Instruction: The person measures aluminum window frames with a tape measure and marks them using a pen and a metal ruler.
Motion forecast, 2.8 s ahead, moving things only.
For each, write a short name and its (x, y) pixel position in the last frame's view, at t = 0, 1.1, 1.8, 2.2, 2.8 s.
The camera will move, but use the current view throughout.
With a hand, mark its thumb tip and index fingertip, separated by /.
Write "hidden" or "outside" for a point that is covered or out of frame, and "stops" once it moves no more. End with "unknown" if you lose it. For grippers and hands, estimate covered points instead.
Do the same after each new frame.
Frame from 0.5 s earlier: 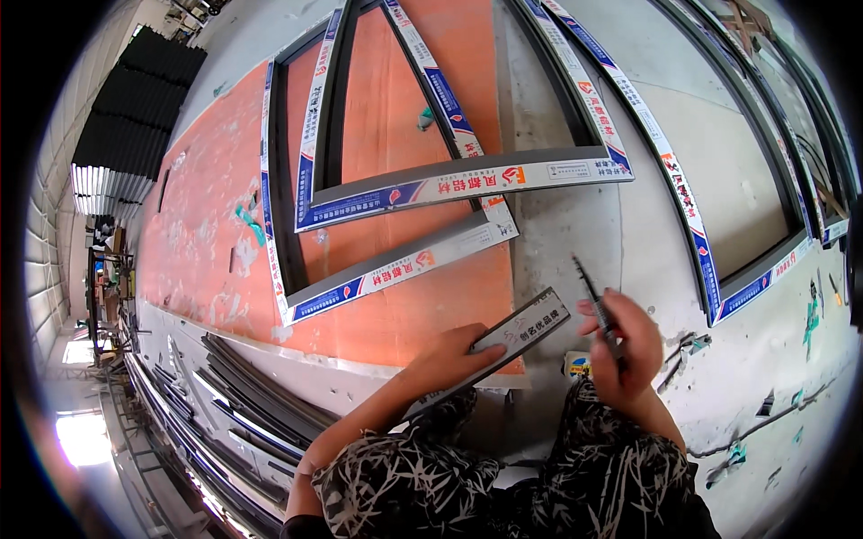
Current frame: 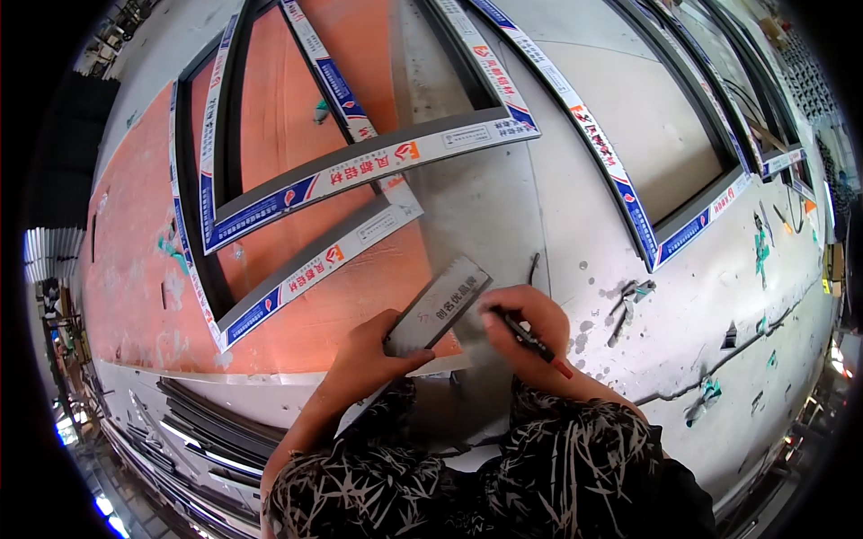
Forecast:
black marker pen with red end: (530, 341) (515, 336) (499, 352) (494, 348) (546, 309)
right hand: (491, 311)/(498, 293) (478, 312)/(490, 309) (460, 336)/(471, 329) (459, 335)/(470, 326) (515, 295)/(525, 280)

